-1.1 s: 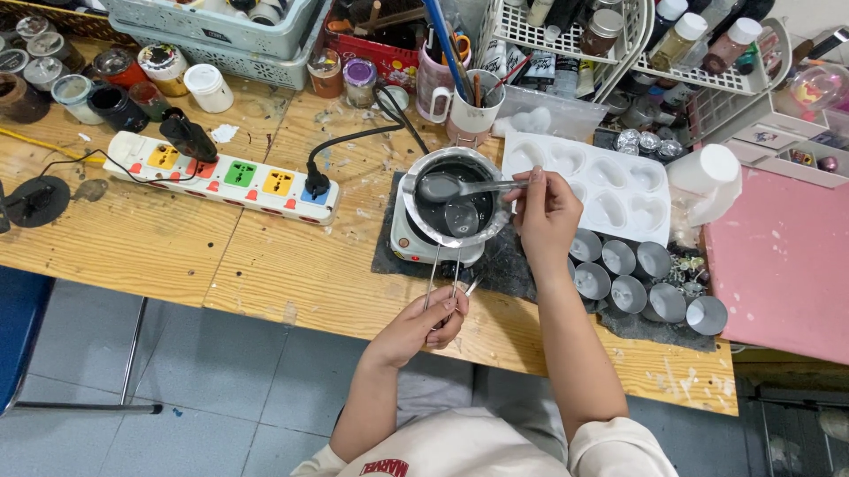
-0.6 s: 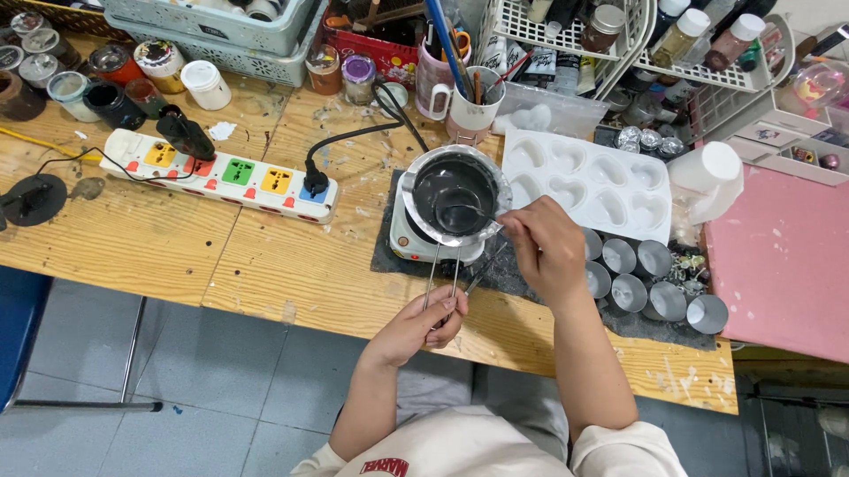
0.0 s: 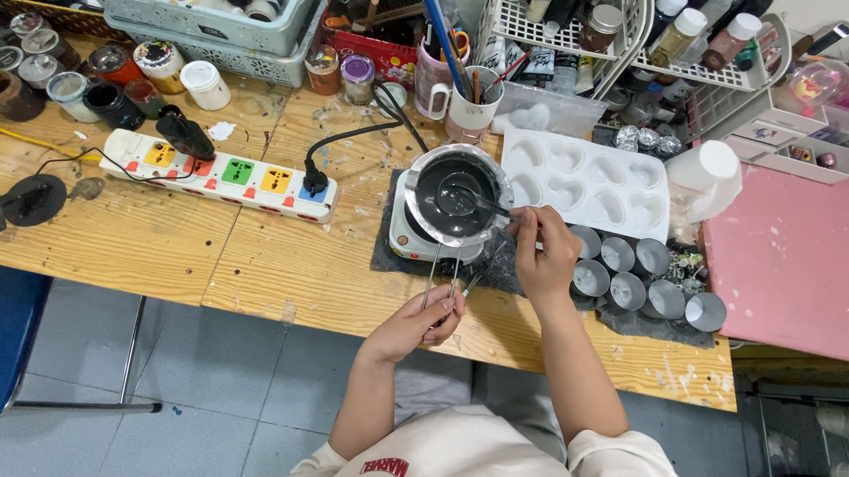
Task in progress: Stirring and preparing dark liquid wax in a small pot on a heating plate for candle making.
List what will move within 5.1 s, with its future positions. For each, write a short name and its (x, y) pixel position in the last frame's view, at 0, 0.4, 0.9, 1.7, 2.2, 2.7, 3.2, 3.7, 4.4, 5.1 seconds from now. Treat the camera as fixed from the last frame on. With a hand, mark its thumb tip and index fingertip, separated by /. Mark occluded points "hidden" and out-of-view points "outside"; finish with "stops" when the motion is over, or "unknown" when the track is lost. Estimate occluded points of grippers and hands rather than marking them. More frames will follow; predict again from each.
small round metal candle cup: (456, 193) (447, 210) (449, 207) (458, 204) (441, 203) (447, 200) (447, 192) (448, 184) (470, 191) (448, 200)
right hand: (527, 210)/(517, 212) (536, 206)/(518, 211) (557, 201)/(534, 209) (519, 210)/(511, 215) (543, 197)/(523, 205) (556, 193)/(533, 199) (533, 213)/(529, 217) (510, 222)/(503, 225) (551, 210)/(529, 218) (563, 200)/(536, 208)

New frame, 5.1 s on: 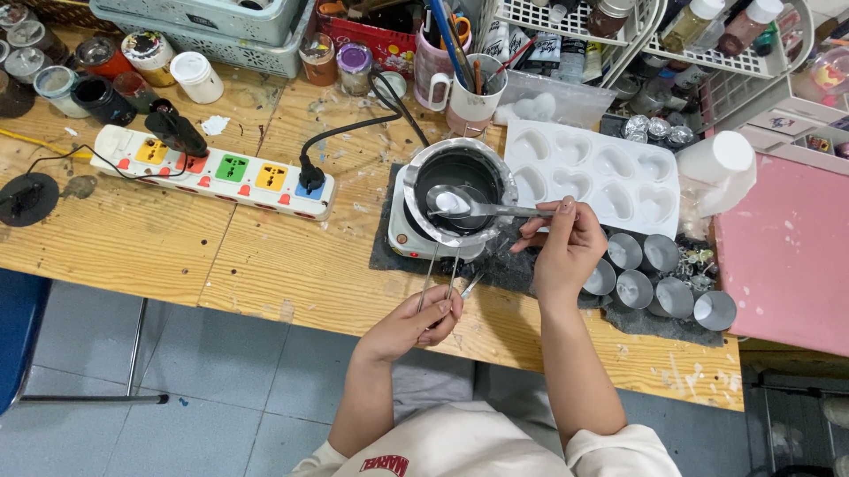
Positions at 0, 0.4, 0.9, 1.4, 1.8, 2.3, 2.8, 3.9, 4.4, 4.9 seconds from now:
metal spoon: (492, 209) (488, 215) (480, 225) (479, 226) (483, 217) (481, 221) (473, 208) (477, 222) (476, 220) (470, 230)
small round metal candle cup: (447, 201) (448, 203) (451, 201) (446, 196) (448, 195) (458, 184) (465, 186) (469, 198) (468, 199) (464, 204)
right hand: (567, 202)/(539, 210) (557, 219)/(534, 222) (549, 244)/(530, 239) (543, 247)/(526, 239) (552, 236)/(534, 234) (541, 221)/(523, 223) (539, 205)/(518, 209) (519, 221)/(506, 226) (539, 226)/(522, 225) (505, 262)/(501, 259)

